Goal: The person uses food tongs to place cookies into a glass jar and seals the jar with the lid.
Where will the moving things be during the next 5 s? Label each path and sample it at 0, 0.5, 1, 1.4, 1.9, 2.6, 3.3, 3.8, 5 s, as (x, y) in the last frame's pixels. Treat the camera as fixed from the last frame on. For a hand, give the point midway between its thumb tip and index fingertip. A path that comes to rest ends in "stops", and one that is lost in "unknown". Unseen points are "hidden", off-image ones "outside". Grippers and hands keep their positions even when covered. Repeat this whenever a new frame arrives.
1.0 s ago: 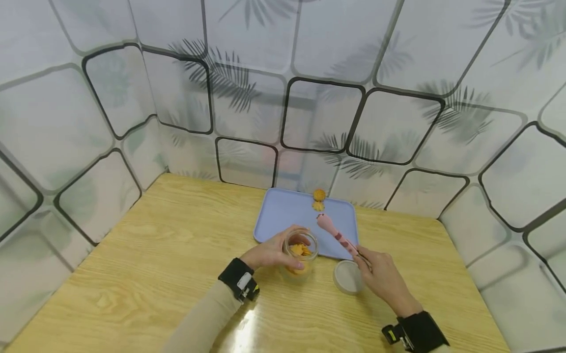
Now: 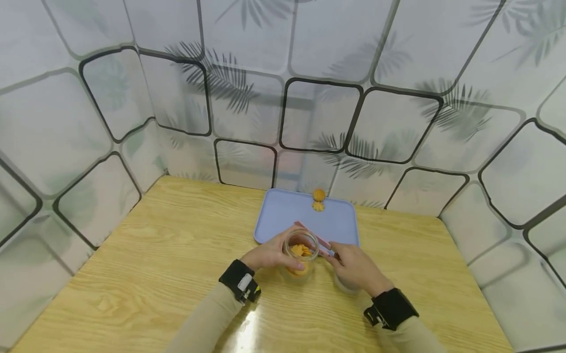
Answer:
pink food tongs: (325, 249) (335, 242) (327, 243) (323, 244) (323, 247) (327, 240) (331, 238) (334, 238) (336, 248)
right hand: (325, 256) (342, 248) (332, 251) (327, 251) (325, 252) (335, 249) (340, 250) (343, 249) (347, 263)

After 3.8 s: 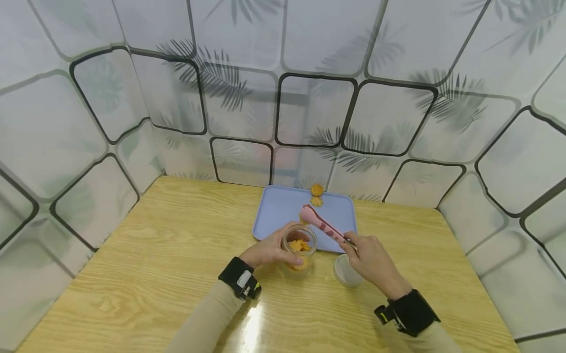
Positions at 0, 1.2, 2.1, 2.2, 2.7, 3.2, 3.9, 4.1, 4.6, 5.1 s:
pink food tongs: (332, 232) (333, 242) (330, 253) (331, 254) (328, 255) (342, 227) (340, 221) (339, 218) (333, 212) (332, 216)
flower-shaped orange cookie: (302, 217) (301, 227) (295, 236) stops
right hand: (341, 244) (344, 257) (340, 265) (339, 266) (338, 266) (352, 241) (348, 231) (347, 228) (340, 222) (340, 227)

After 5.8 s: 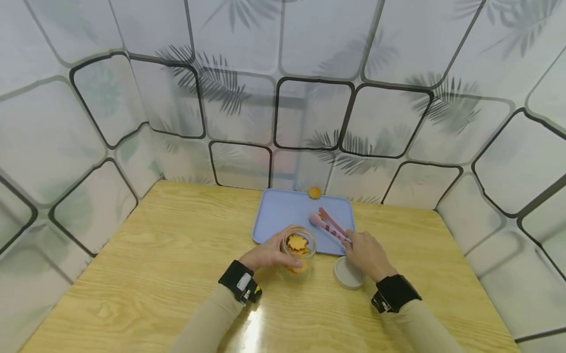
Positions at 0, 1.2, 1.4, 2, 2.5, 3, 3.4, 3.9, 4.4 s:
pink food tongs: (335, 229) (338, 239) (340, 241) (343, 242) (348, 245) (345, 248) (340, 255) (336, 257) (331, 255)
flower-shaped orange cookie: (317, 216) (313, 221) (314, 223) (314, 222) (318, 223) (313, 225) (304, 232) (297, 235) (294, 237)
right hand: (344, 242) (348, 247) (349, 250) (353, 255) (360, 256) (357, 260) (352, 264) (349, 265) (345, 265)

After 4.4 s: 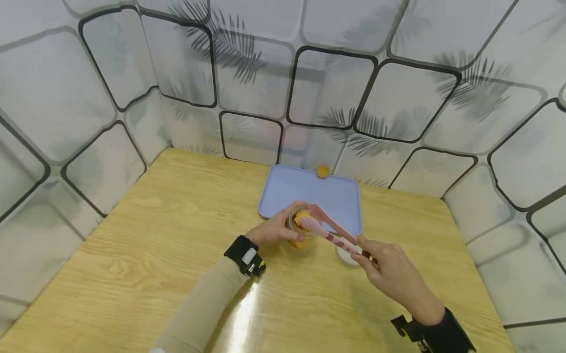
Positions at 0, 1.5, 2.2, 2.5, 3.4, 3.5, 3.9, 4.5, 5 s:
pink food tongs: (339, 236) (335, 239) (346, 208) (347, 204) (345, 196) (343, 194) (337, 191) (329, 188) (327, 188)
right hand: (352, 246) (342, 247) (349, 220) (353, 217) (351, 207) (350, 206) (345, 203) (335, 201) (332, 201)

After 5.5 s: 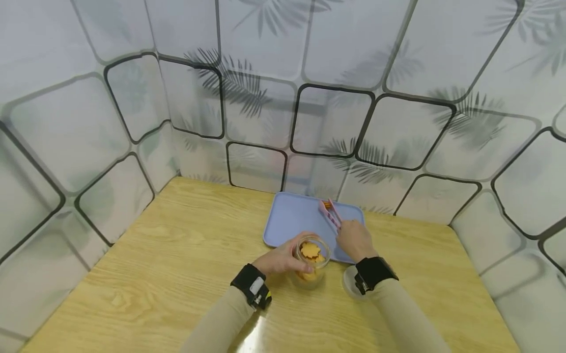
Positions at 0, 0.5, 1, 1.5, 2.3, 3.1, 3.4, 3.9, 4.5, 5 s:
pink food tongs: (334, 219) (340, 229) (347, 237) (352, 251) (338, 272) (330, 270) (345, 265) (372, 272) (403, 269) (398, 260)
round orange cookie: (327, 205) (328, 210) (332, 216) (331, 225) (323, 245) (311, 249) stops
right hand: (341, 234) (345, 243) (354, 250) (361, 265) (358, 287) (352, 284) (366, 284) (382, 290) (407, 280) (397, 274)

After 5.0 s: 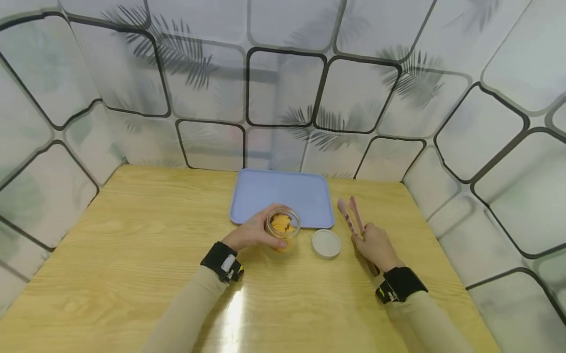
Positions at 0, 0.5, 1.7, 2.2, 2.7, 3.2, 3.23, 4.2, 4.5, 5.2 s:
pink food tongs: (356, 223) (334, 208) stops
round white jar lid: (326, 243) (324, 242) (286, 221) (284, 222) stops
right hand: (358, 235) (322, 238) (279, 222) (276, 225) (276, 226) (286, 225) (287, 225) (289, 227) (276, 230) (272, 223)

